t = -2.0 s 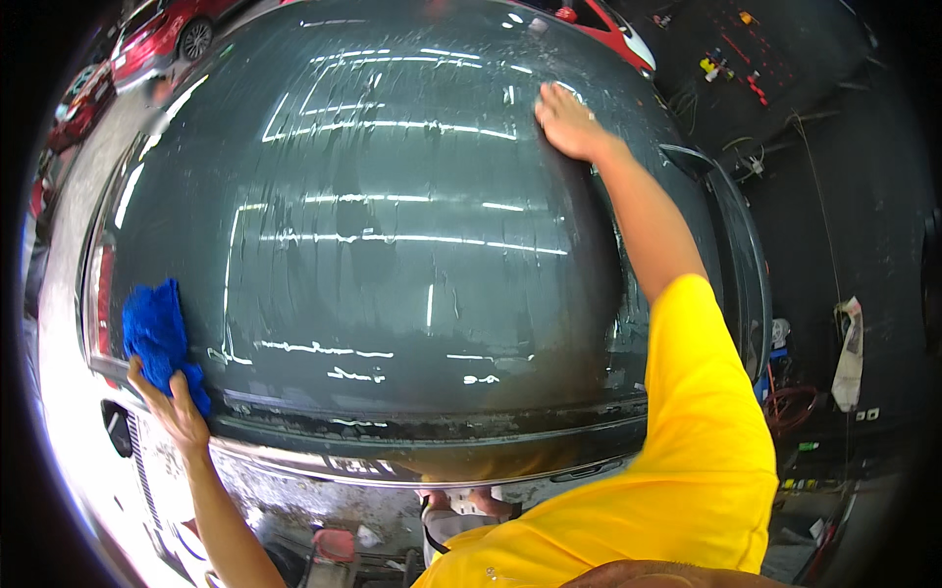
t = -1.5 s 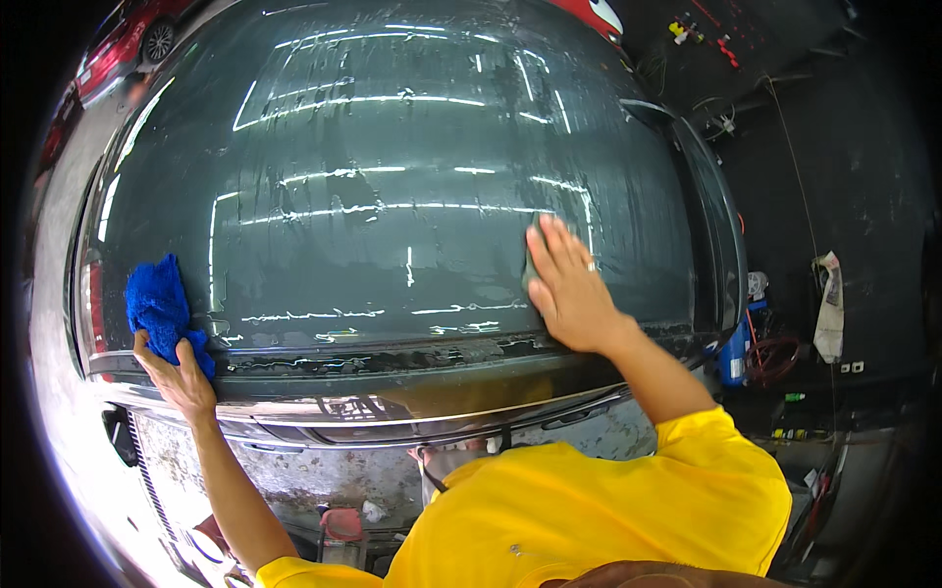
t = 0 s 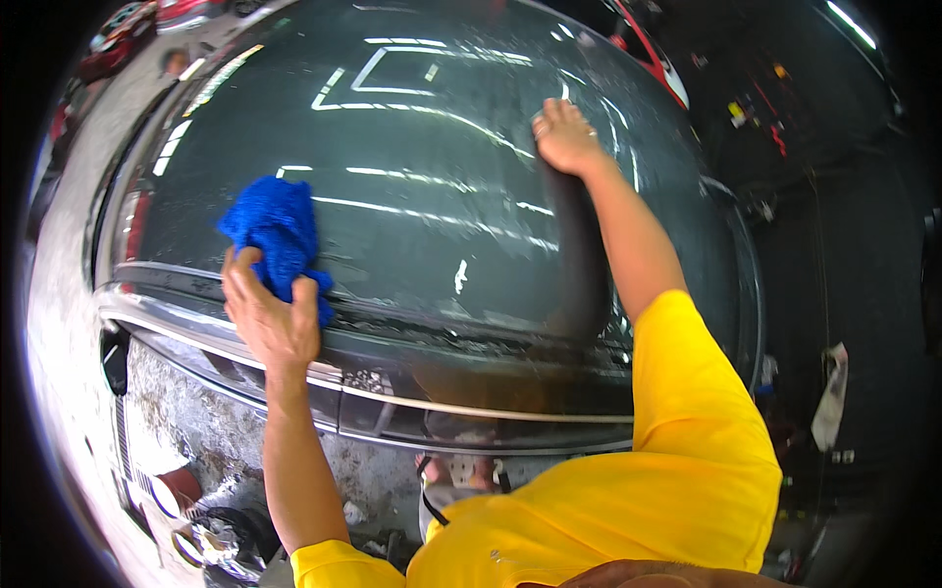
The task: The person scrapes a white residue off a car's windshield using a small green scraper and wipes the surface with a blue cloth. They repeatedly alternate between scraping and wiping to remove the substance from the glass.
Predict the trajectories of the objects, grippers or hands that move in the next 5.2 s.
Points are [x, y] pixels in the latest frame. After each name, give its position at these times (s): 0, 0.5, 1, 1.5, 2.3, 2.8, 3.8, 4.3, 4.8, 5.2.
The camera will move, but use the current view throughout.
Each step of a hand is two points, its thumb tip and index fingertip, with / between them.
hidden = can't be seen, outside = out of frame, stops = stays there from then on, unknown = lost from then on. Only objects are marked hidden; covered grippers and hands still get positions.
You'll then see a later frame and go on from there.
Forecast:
blue microfiber cloth: [275, 232] [270, 235] [272, 225] [283, 223] [270, 231] [284, 220] [254, 238] [243, 241] [234, 231] [220, 250]
small flat green scraper: hidden [467, 222] hidden hidden [506, 214] [561, 247] [643, 302] [638, 201] [668, 270] [688, 328]
left hand: [292, 278]/[253, 246] [295, 280]/[254, 251] [299, 269]/[258, 240] [307, 274]/[266, 243] [284, 274]/[245, 248] [292, 263]/[256, 236] [262, 277]/[223, 251] [251, 278]/[210, 255] [235, 269]/[201, 242] [224, 289]/[188, 268]
right hand: [541, 117]/[553, 100] [464, 241]/[470, 188] [414, 268]/[416, 212] [428, 85]/[445, 67] [496, 249]/[504, 200] [565, 133]/[577, 117] [633, 321]/[642, 281] [635, 208]/[641, 186] [657, 143]/[664, 140] [674, 344]/[687, 310]

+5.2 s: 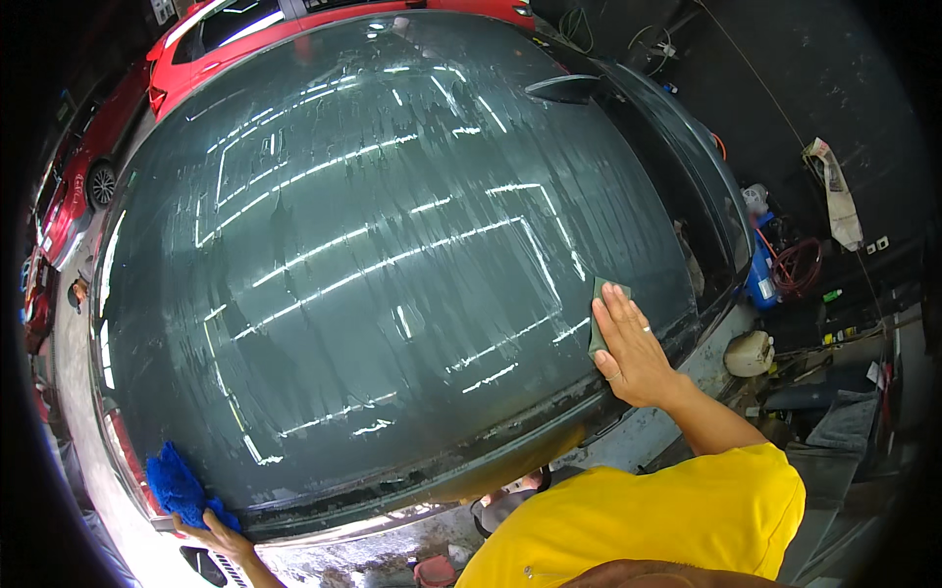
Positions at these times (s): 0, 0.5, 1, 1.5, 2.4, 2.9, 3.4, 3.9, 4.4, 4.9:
blue microfiber cloth: [178, 485] [172, 482] [168, 470] [169, 483] [171, 478] [173, 467] [177, 459] [179, 483] stops
small flat green scraper: [608, 313] [602, 248] [594, 198] [587, 160] [592, 145] [659, 276] [595, 312] [463, 376] hidden hidden
left hand: [198, 511]/[172, 509] [191, 508]/[163, 505] [182, 495]/[157, 492] [186, 503]/[159, 501] [183, 496]/[159, 496] [187, 481]/[159, 482] [195, 472]/[168, 472] [210, 485]/[178, 484] stops
right hand: [595, 344]/[594, 290] [495, 125]/[500, 103] [536, 120]/[546, 102] [583, 164]/[589, 140] [585, 146]/[590, 132] [653, 282]/[663, 258] [489, 371]/[496, 315] [466, 399]/[436, 352] [340, 469]/[302, 440] [340, 467]/[316, 431]

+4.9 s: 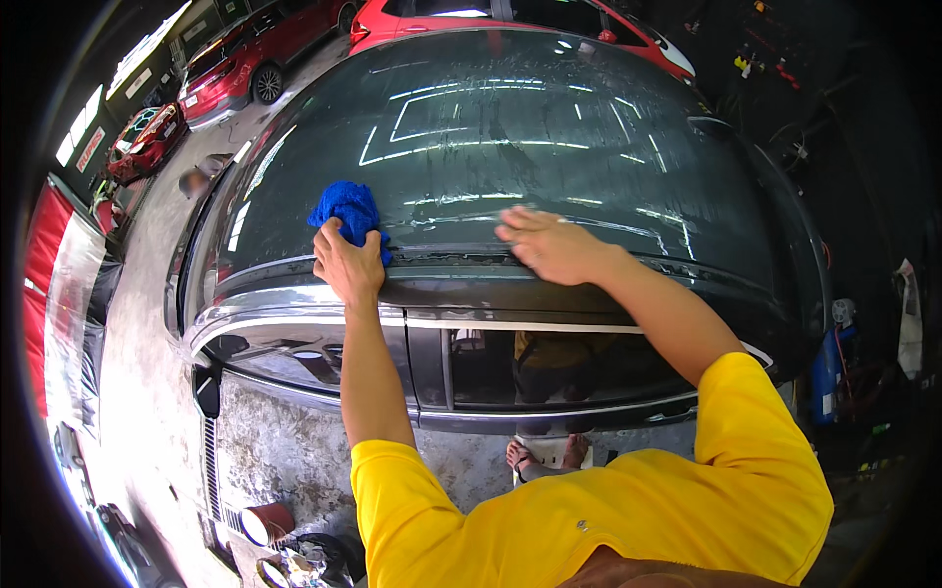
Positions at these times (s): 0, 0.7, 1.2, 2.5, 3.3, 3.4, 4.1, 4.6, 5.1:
blue microfiber cloth: [347, 212] [526, 194] [518, 183] [663, 166] [682, 118] [655, 100] [453, 111] [549, 78] [645, 113]
small flat green scraper: hidden [598, 249] [319, 243] [344, 219] [334, 242] [330, 247] [336, 243] [329, 234] [343, 232]
left hand: [368, 235]/[337, 223] [562, 282]/[567, 301] [340, 246]/[358, 244] [362, 222]/[356, 231] [350, 245]/[362, 262] [349, 249]/[361, 264] [355, 241]/[365, 259] [350, 235]/[360, 256] [360, 229]/[370, 256]
right hand: [519, 248]/[506, 229] [641, 232]/[606, 211] [484, 198]/[475, 173] [710, 183]/[692, 180] [666, 104]/[675, 100] [645, 87]/[653, 83] [458, 143]/[438, 132] [540, 98]/[536, 85] [627, 119]/[630, 107]

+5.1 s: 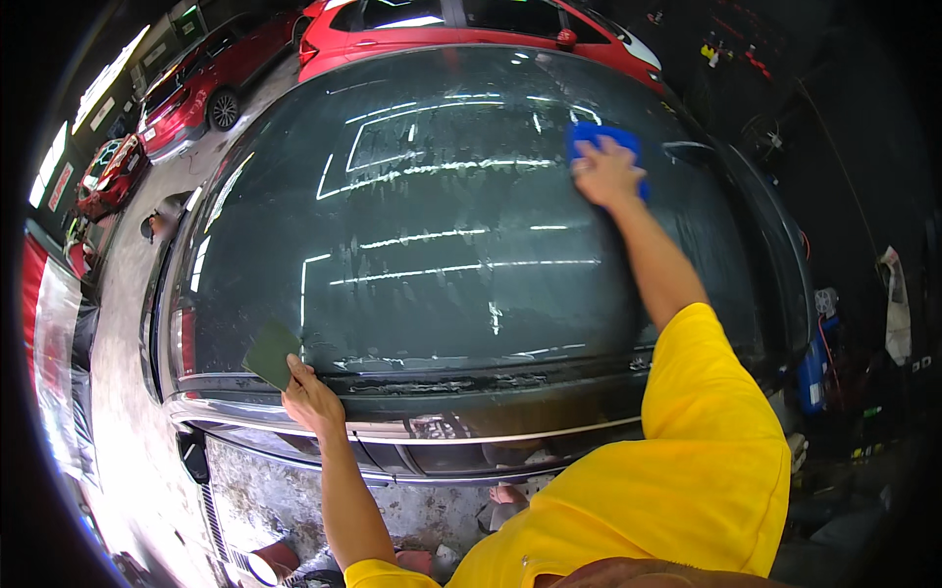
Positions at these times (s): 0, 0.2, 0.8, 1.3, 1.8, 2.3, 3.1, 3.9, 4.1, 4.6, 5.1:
blue microfiber cloth: [606, 154] [469, 204] [688, 257] [629, 299] [491, 294] [539, 163] [650, 228] [410, 161] [545, 100] [643, 152] [728, 276]
small flat green scraper: [274, 354] [266, 352] [260, 346] [265, 348] [271, 344] [273, 354] [347, 343] [370, 358] [374, 365] [379, 356] [394, 333]
left hand: [289, 353]/[308, 371] [282, 354]/[299, 372] [280, 348]/[291, 356] [285, 349]/[289, 356] [288, 351]/[298, 357] [291, 357]/[302, 365] [367, 354]/[350, 341] [387, 371]/[370, 345] [389, 380]/[368, 353] [397, 367]/[374, 342] [407, 346]/[381, 336]
right hand: [585, 165]/[588, 147] [454, 250]/[443, 222] [678, 257]/[684, 240] [613, 328]/[614, 303] [558, 253]/[554, 223] [504, 166]/[511, 147] [627, 238]/[630, 213] [426, 189]/[407, 178] [528, 109]/[527, 96] [627, 147]/[634, 139] [715, 268]/[718, 256]

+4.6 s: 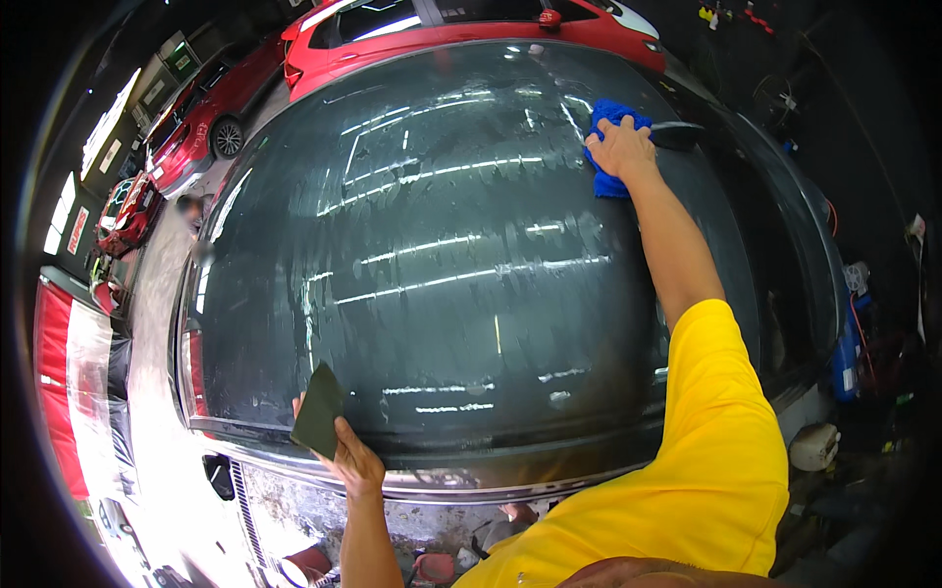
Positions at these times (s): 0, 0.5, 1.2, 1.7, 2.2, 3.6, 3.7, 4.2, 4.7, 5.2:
blue microfiber cloth: [617, 143] [731, 291] [697, 176] [748, 342] [414, 395] [316, 412] stops
small flat green scraper: [318, 412] [331, 389] [299, 397] [312, 388] [259, 438] [574, 325] [561, 296] [510, 190] [479, 133] hidden
left hand: [335, 421]/[314, 399] [342, 402]/[322, 391] [316, 405]/[309, 392] [332, 400]/[312, 387] [276, 449]/[278, 421] [452, 434]/[426, 417] [466, 437]/[426, 413] [470, 433]/[425, 411] [475, 445]/[432, 422] [483, 451]/[439, 426]
right hand: [595, 139]/[606, 127] [714, 284]/[720, 265] [685, 174]/[692, 161] [729, 339]/[739, 328] [385, 427]/[387, 393] [578, 354]/[581, 298] [560, 316]/[567, 263] [478, 187]/[479, 159] [479, 152]/[482, 132] [482, 107]/[487, 95]

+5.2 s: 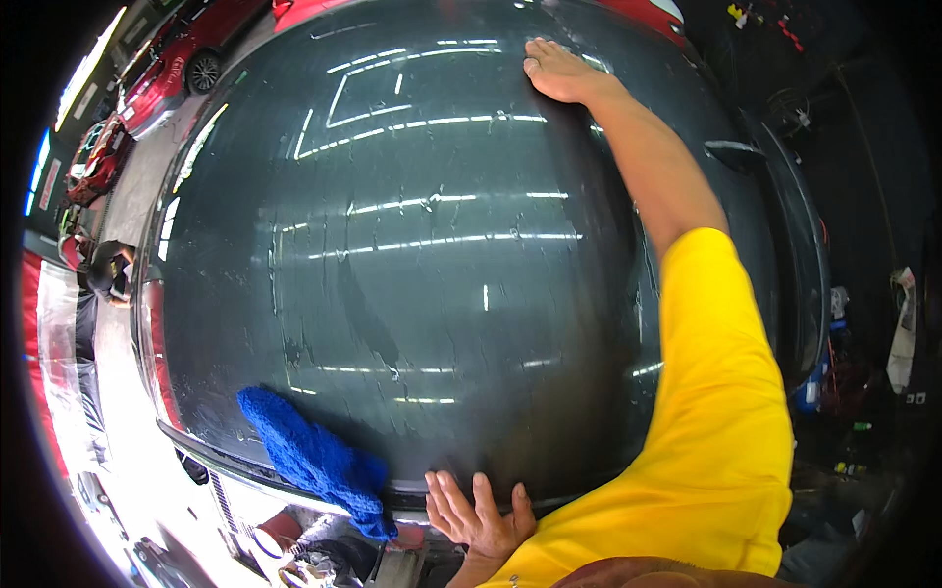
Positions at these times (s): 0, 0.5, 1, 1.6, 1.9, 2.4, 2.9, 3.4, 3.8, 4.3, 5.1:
left hand: [518, 488]/[476, 471] [529, 487]/[483, 486] [532, 490]/[483, 488] [528, 493]/[485, 494] [537, 492]/[490, 490] [537, 490]/[495, 489] [532, 491]/[492, 492] [520, 491]/[479, 495] [520, 497]/[478, 502] [530, 497]/[485, 502] [514, 495]/[455, 503]
right hand: [536, 63]/[538, 49] [543, 42]/[545, 36] [547, 48]/[545, 40] [543, 46]/[544, 38] [562, 106]/[554, 87] [559, 107]/[543, 88] [540, 79]/[536, 66] [548, 56]/[548, 50] [549, 64]/[546, 50] [544, 119]/[535, 91] [579, 69]/[578, 57]

